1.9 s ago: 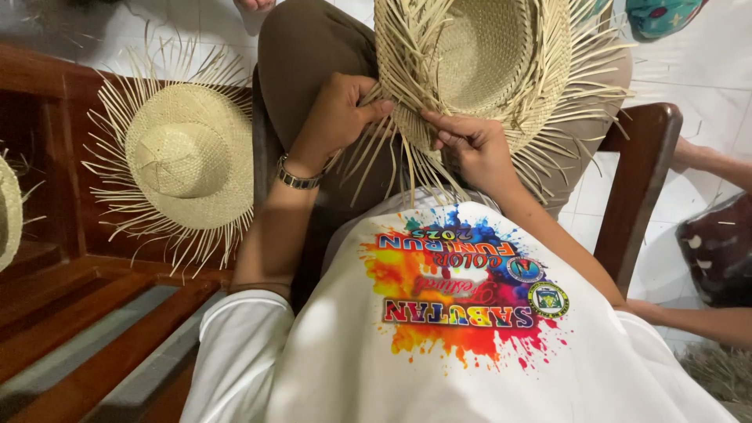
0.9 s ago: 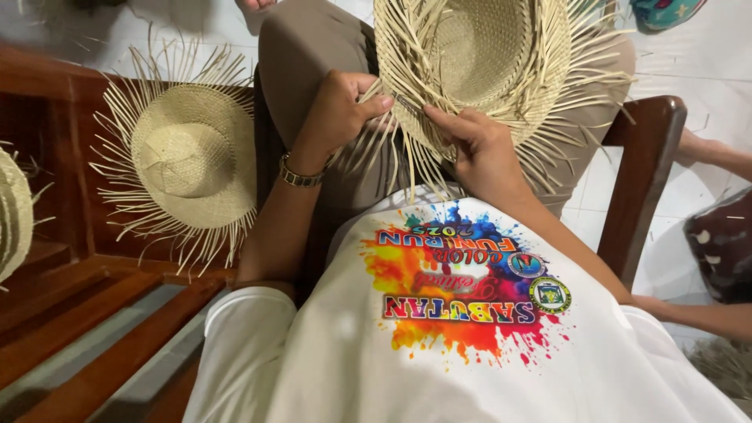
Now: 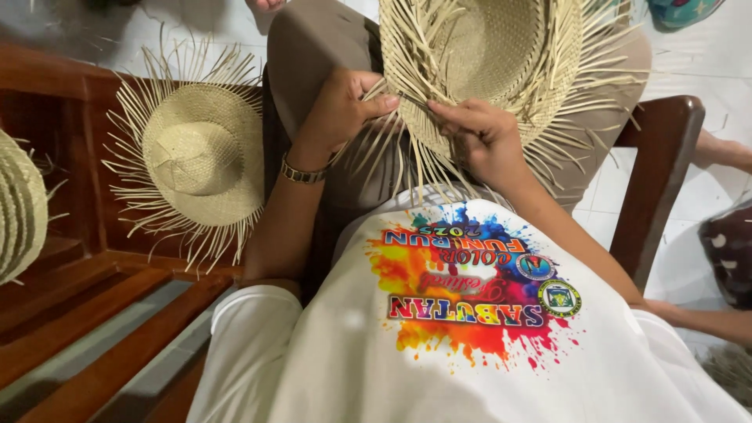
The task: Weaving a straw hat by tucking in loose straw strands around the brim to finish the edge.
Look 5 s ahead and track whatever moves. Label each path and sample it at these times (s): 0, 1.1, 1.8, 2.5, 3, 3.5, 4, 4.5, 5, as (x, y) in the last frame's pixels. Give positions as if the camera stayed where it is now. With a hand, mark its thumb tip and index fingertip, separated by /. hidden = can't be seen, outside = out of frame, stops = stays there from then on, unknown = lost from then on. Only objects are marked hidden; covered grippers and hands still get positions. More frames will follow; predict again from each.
straw hat with partly tucked fringe: (482, 59) (482, 42) (482, 31) (491, 42) (488, 34) (492, 30) (495, 19) (499, 13) (490, 16)
wooden-handled weaving needle: (430, 107) (425, 107) (425, 102) (424, 86) (420, 89) (428, 87) stops
left hand: (405, 98)/(364, 109) (403, 99)/(396, 105) (400, 98)/(394, 108) (371, 68)/(386, 61) (393, 86)/(399, 94) (389, 74)/(388, 74) (395, 75)/(394, 72) (398, 76)/(400, 69) (390, 76)/(391, 75)
right hand: (458, 131)/(434, 107) (457, 136)/(426, 112) (445, 121)/(427, 102) (446, 109)/(426, 88) (447, 119)/(422, 92) (442, 108)/(430, 87) (447, 109)/(430, 90) (452, 109)/(433, 93) (444, 111)/(432, 91)

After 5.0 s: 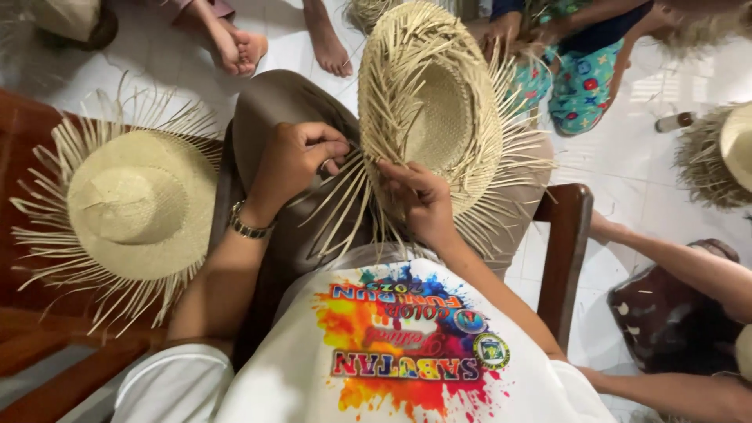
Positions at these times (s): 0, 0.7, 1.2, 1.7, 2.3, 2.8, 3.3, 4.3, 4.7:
straw hat with partly tucked fringe: (430, 112) (427, 116) (427, 115) (434, 119) (433, 122) (433, 129) (424, 132) (427, 135) (430, 135)
wooden-handled weaving needle: (381, 165) (377, 166) (374, 165) (385, 158) (388, 173) (397, 180) (414, 210) (442, 223) (436, 207)
left hand: (347, 147)/(348, 147) (352, 148)/(354, 144) (339, 137)/(350, 138) (363, 162)/(348, 162) (371, 155)/(370, 152) (372, 149)/(371, 146) (358, 141)/(354, 134) (361, 152)/(358, 141) (362, 152)/(362, 147)
right hand: (392, 181)/(382, 163) (388, 183)/(379, 165) (377, 184)/(374, 162) (386, 180)/(381, 154) (391, 187)/(392, 172) (405, 198)/(399, 178) (421, 224)/(414, 205) (444, 232)/(439, 220) (430, 214)/(433, 204)

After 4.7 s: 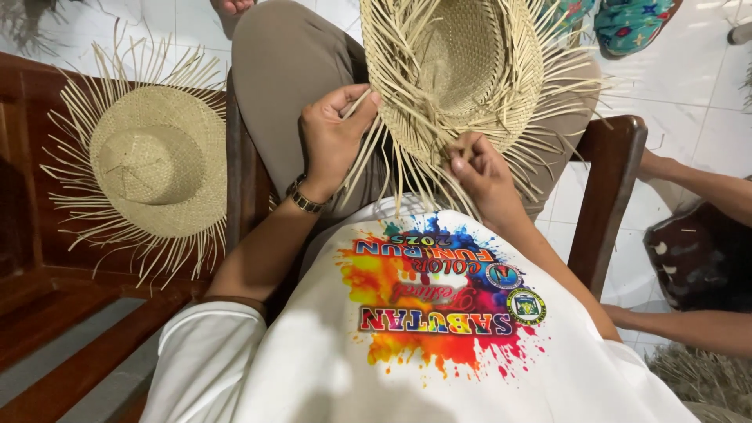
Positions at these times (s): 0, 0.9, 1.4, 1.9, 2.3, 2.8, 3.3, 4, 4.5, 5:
straw hat with partly tucked fringe: (452, 66) (464, 86) (463, 87) (461, 88) (460, 85) (460, 83) (459, 81) (454, 77) stops
wooden-handled weaving needle: (459, 153) (430, 127) (427, 128) (429, 120) (424, 107) (403, 128) (401, 124) (398, 120) (395, 118) (392, 118)
left hand: (373, 93)/(372, 87) (376, 94)/(371, 78) (369, 86)/(372, 91) (366, 109)/(369, 104) (371, 105)/(357, 121) (371, 108)/(358, 122) (371, 104)/(370, 110) (371, 103)/(365, 114) (368, 102)/(369, 108) (363, 92)/(341, 117)
right hand: (452, 161)/(456, 150) (394, 146)/(423, 148) (398, 141)/(427, 153) (402, 135)/(418, 143) (426, 131)/(420, 93) (431, 161)/(408, 127) (420, 153)/(404, 125) (411, 147)/(403, 122) (410, 148)/(396, 117) (403, 144)/(395, 116)

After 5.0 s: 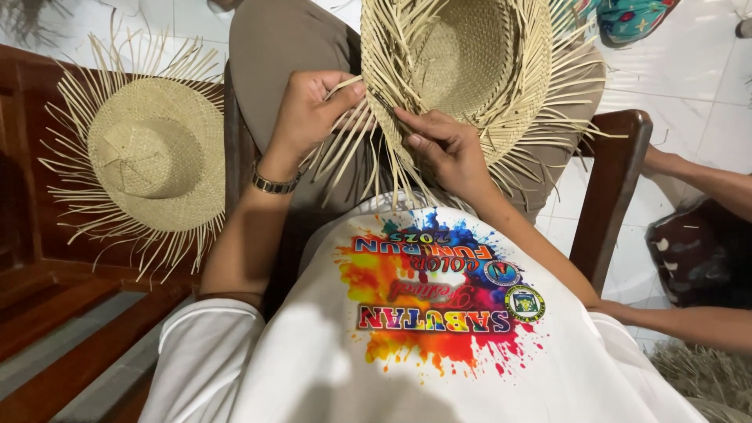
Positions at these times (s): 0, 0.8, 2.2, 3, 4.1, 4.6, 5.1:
straw hat with partly tucked fringe: (456, 68) (458, 64) (472, 58) stops
wooden-handled weaving needle: (396, 112) (395, 109) (411, 107) (408, 110) (409, 112) (406, 115) (403, 116)
left hand: (366, 85)/(343, 111) (373, 95)/(359, 114) (290, 68)/(304, 30) (340, 88)/(350, 106) (365, 83)/(367, 81) (370, 82)/(370, 77) (358, 80)/(378, 71)
right hand: (406, 139)/(399, 109) (397, 121)/(396, 104) (415, 118)/(414, 105) (415, 124)/(415, 110) (414, 125)/(414, 112) (411, 129)/(412, 114) (408, 131)/(408, 112)

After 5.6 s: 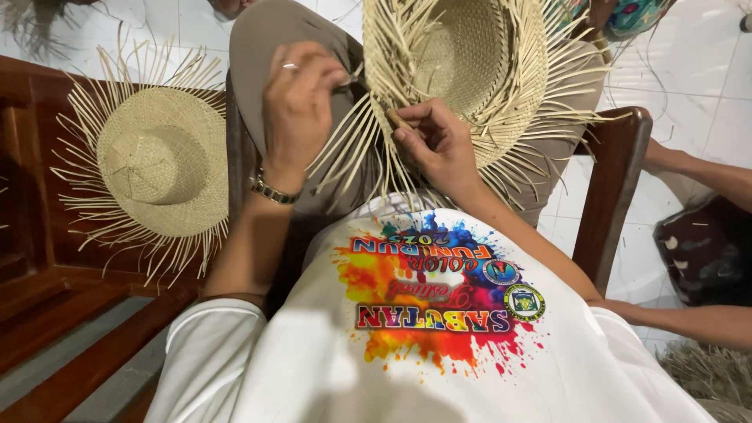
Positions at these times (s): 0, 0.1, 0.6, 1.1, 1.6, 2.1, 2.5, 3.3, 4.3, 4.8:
wooden-handled weaving needle: (395, 118) (397, 114) (402, 117) (411, 114) (431, 137) (445, 151) (448, 156) (475, 115) (422, 123) (429, 114)
left hand: (336, 68)/(337, 72) (343, 84)/(341, 93) (378, 98)/(382, 95) (375, 96)/(381, 97) (371, 94)/(364, 76) (368, 95)/(363, 74) (370, 91)/(371, 79) (365, 97)/(367, 91) (367, 68)/(372, 74) (370, 93)/(368, 103)
right hand: (396, 132)/(399, 118) (398, 128)/(401, 114) (410, 127)/(407, 115) (426, 144)/(413, 117) (453, 164)/(435, 137) (462, 175)/(447, 153) (467, 176)/(450, 154) (457, 120)/(471, 109) (395, 130)/(437, 146) (402, 116)/(424, 139)

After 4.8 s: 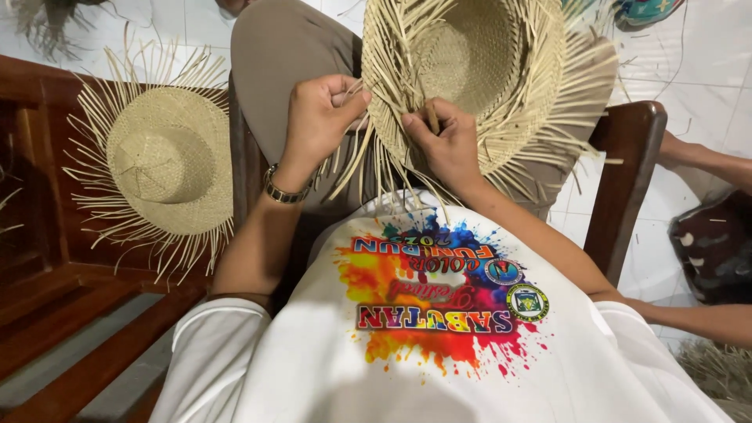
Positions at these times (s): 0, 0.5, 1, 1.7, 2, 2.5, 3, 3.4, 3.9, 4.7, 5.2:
straw hat with partly tucked fringe: (463, 68) (460, 66) (460, 68) (457, 67) (455, 67) (453, 64) (451, 64) (449, 60) (450, 59) (447, 58) (444, 56)
wooden-handled weaving needle: (430, 113) (424, 111) (405, 117) (403, 113) (403, 110) (399, 109) (398, 107) (392, 110) (395, 109) (392, 105) (391, 101)
left hand: (370, 92)/(368, 102) (368, 93)/(368, 101) (369, 93)/(369, 101) (368, 90)/(365, 98) (367, 92)/(364, 99) (366, 87)/(365, 91) (363, 94)/(363, 97) (360, 86)/(362, 97) (360, 87)/(367, 89) (355, 85)/(360, 89) (357, 89)/(359, 100)
right hand: (402, 115)/(426, 138) (426, 129)/(424, 95) (423, 146)/(411, 120) (413, 141)/(408, 113) (412, 136)/(408, 112) (406, 141)/(401, 109) (409, 130)/(406, 105) (400, 139)/(399, 109) (405, 140)/(399, 107) (403, 132)/(398, 105) (402, 122)/(395, 103)

